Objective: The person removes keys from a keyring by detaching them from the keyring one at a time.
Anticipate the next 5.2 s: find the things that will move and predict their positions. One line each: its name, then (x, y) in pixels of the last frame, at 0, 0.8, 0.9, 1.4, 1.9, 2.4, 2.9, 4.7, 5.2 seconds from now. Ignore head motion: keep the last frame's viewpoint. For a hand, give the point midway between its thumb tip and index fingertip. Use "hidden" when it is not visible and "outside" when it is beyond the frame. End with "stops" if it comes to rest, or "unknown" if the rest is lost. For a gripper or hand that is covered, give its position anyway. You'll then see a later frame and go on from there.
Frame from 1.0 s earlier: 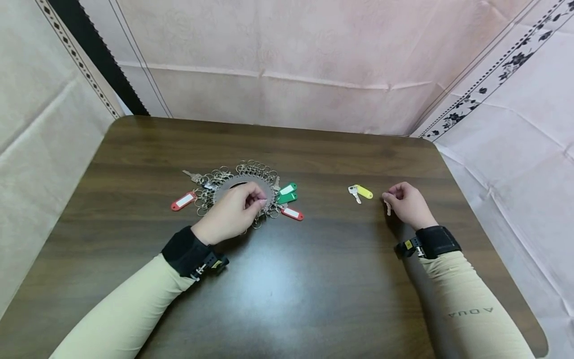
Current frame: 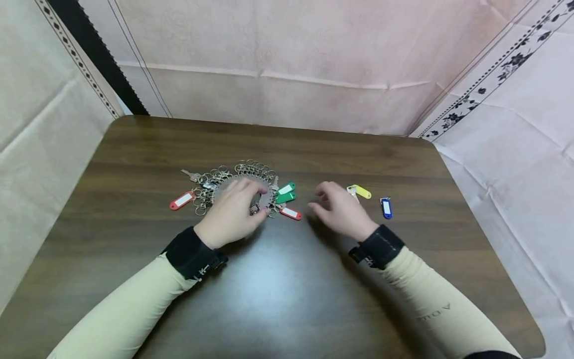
right hand: (310, 200) (274, 211) (274, 212) (283, 217) (283, 207) (277, 204) (276, 204) (275, 191) (274, 190)

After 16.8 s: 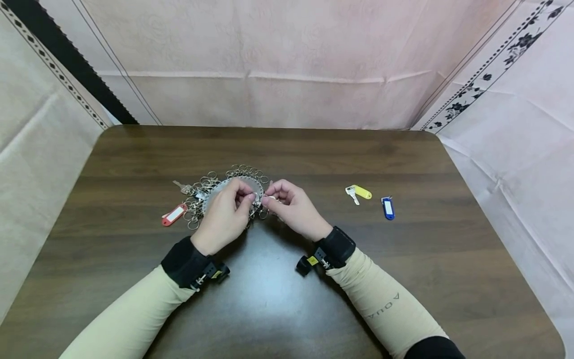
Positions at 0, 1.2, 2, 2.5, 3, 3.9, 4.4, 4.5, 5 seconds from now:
left hand: (251, 195) (257, 207) (251, 197) (252, 198) unknown

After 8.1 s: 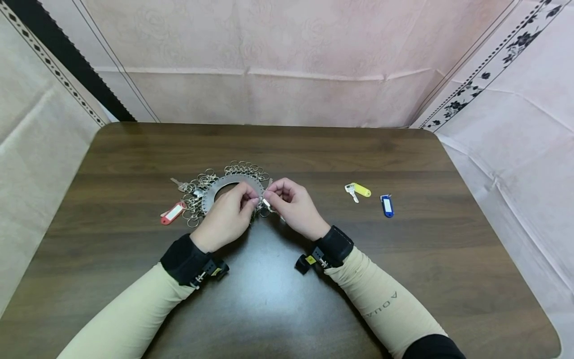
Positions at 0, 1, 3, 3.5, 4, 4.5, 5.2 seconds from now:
key with red tag: (266, 203) (267, 205) (295, 194) (353, 213) (363, 217) (372, 220) (372, 220)
left hand: (254, 200) (253, 198) (247, 206) (241, 212) (233, 212) (236, 215) (254, 215)
right hand: (264, 195) (265, 195) (289, 184) (347, 206) (359, 210) (306, 207) (267, 215)

